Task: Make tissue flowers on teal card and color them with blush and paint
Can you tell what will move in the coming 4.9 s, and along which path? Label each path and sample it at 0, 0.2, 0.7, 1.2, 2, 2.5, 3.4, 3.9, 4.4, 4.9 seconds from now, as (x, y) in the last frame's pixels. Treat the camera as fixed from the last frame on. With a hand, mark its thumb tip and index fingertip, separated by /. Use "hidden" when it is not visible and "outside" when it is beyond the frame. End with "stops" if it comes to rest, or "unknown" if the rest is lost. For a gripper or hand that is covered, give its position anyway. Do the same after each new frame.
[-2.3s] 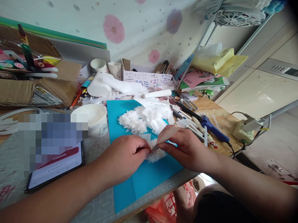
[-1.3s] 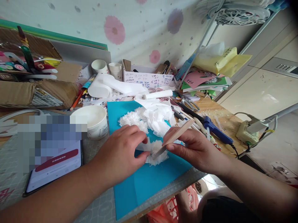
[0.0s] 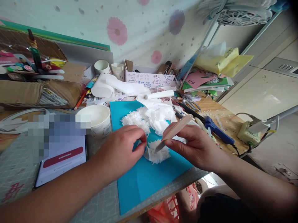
wooden craft stick: (174, 131) (173, 131) (175, 131) (177, 126) (175, 118) (138, 129) (137, 130) (239, 112) (245, 113) (212, 122)
blue hot glue gun: (212, 126) (212, 126) (212, 126) (212, 126) (212, 126) (212, 126) (212, 126) (212, 126) (212, 126) (220, 122)
small white tissue square: (146, 149) (144, 148) (153, 146) hidden hidden hidden hidden hidden hidden hidden
left hand: (142, 142)/(143, 145) (142, 147)/(144, 144) (144, 142)/(145, 148) (146, 148)/(145, 154) (137, 147)/(142, 149) (138, 146)/(142, 148) (136, 147)/(140, 148) (149, 170)/(164, 153) (149, 152)/(164, 141) (145, 145)/(162, 134)
right hand: (165, 142)/(163, 146) (165, 141)/(165, 147) (167, 142)/(166, 147) (167, 137)/(164, 142) (160, 132)/(158, 140) (139, 138)/(144, 146) (142, 137)/(148, 144) (220, 122)/(215, 128) (243, 122)/(245, 124) (214, 130)/(215, 125)

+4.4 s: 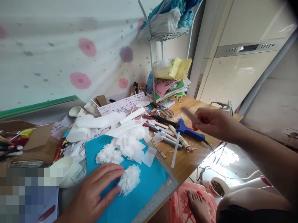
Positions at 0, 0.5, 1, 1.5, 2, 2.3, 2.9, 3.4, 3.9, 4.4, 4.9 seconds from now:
wooden craft stick: (192, 116) (181, 127) hidden hidden hidden hidden (192, 124) stops
blue hot glue gun: (184, 129) (182, 127) (192, 115) (193, 116) (184, 125) stops
wide white paper cup: (67, 172) (67, 172) (67, 172) (67, 172) (67, 172) (67, 172) (67, 172) (67, 172) (62, 178) (62, 177) (71, 172)
pile of white tissue squares: (133, 146) (133, 146) (133, 146) (133, 146) (133, 146) (133, 146) (133, 146) (121, 137) (62, 171) (58, 175) (69, 169)
left hand: (118, 187)/(128, 172) (110, 183)/(116, 171) (105, 176)/(109, 173) (104, 174)/(109, 173) (105, 173)/(110, 173) (107, 176)/(111, 178) (109, 185)/(111, 191) (35, 170)/(50, 161) (60, 191)/(71, 160) (60, 195)/(70, 150) (74, 175)/(82, 153)
right hand: (193, 125)/(196, 127) (187, 133)/(188, 128) (190, 120)/(192, 118) (191, 122)/(192, 119) unknown

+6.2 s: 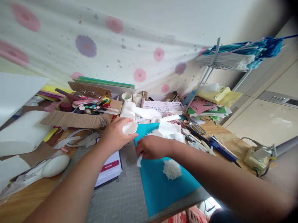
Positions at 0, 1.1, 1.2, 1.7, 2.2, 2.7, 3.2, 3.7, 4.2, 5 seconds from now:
wide white paper cup: (130, 130) (141, 140) (142, 142) (145, 142) (143, 149) (143, 150) (143, 143) stops
pile of white tissue squares: (130, 128) (143, 138) (144, 139) hidden hidden hidden hidden hidden hidden hidden
small bunch of white tissue scraps: hidden (177, 138) (177, 138) (144, 131) (140, 136) (139, 139) (140, 141) stops
large white tissue sheet: (169, 129) (169, 129) (169, 129) (169, 129) (169, 129) (169, 129) (169, 129) (169, 128) (179, 113) (180, 120)
left hand: (136, 132)/(132, 121) (146, 144)/(145, 130) (147, 145)/(145, 131) (150, 149)/(142, 119) (146, 132)/(139, 118) (147, 142)/(149, 135) (148, 147)/(147, 139) (143, 148)/(147, 134) (143, 146)/(145, 129) (144, 147)/(145, 129)
right hand: (146, 155)/(141, 158) (178, 143)/(174, 134) (176, 140)/(175, 136) (150, 135)/(143, 132) (141, 143)/(135, 138) (146, 159)/(142, 146) (173, 133)/(167, 128) (172, 133)/(169, 128) (185, 110)/(185, 107) (176, 138)/(173, 134)

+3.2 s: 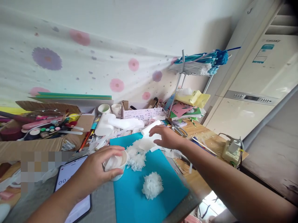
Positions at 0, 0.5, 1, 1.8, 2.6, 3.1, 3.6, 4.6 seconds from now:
large white tissue sheet: (148, 142) (148, 140) (159, 121) (159, 129) stops
left hand: (122, 168)/(123, 157) (118, 170)/(123, 151) (118, 168)/(121, 146) (119, 168)/(121, 146) (118, 169)/(121, 145) (118, 169)/(122, 145) (117, 170)/(121, 145) (121, 171)/(124, 144)
right hand: (152, 144)/(147, 140) (154, 143)/(151, 138) (165, 117)/(165, 114) (159, 148)/(156, 144) (154, 140)/(154, 137) (167, 154)/(166, 151) unknown

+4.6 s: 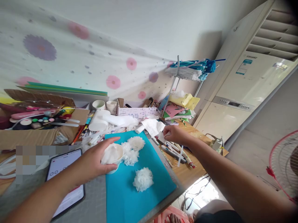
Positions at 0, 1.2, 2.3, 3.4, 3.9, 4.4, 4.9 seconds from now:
wide white paper cup: (113, 157) (110, 161) (9, 171) (15, 167) stops
small bunch of white tissue scraps: (111, 154) (107, 156) (10, 164) stops
left hand: (117, 162)/(120, 138) (116, 168)/(120, 138) (31, 160)/(23, 165) (109, 154)/(109, 157) unknown
right hand: (161, 138)/(162, 136) (113, 158)/(116, 161) (166, 167)/(162, 170) (161, 169)/(153, 165) (147, 165)/(138, 170) (180, 170)/(181, 175) (165, 189)/(158, 192)

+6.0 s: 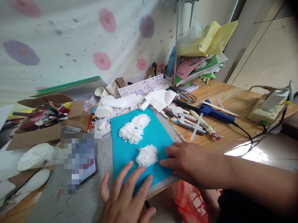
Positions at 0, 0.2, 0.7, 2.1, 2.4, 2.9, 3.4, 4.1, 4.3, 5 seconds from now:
left hand: (142, 199)/(152, 180) (144, 196)/(150, 173) (146, 193)/(153, 171) (147, 193)/(151, 178) (147, 192)/(151, 176) stops
right hand: (173, 175)/(168, 172) (173, 180)/(168, 175) (175, 184)/(163, 176) (168, 185)/(158, 174) (168, 185)/(158, 174) (166, 186)/(157, 174) (166, 187)/(155, 174) (165, 188)/(156, 175) (167, 187)/(163, 177) (166, 187)/(158, 175)

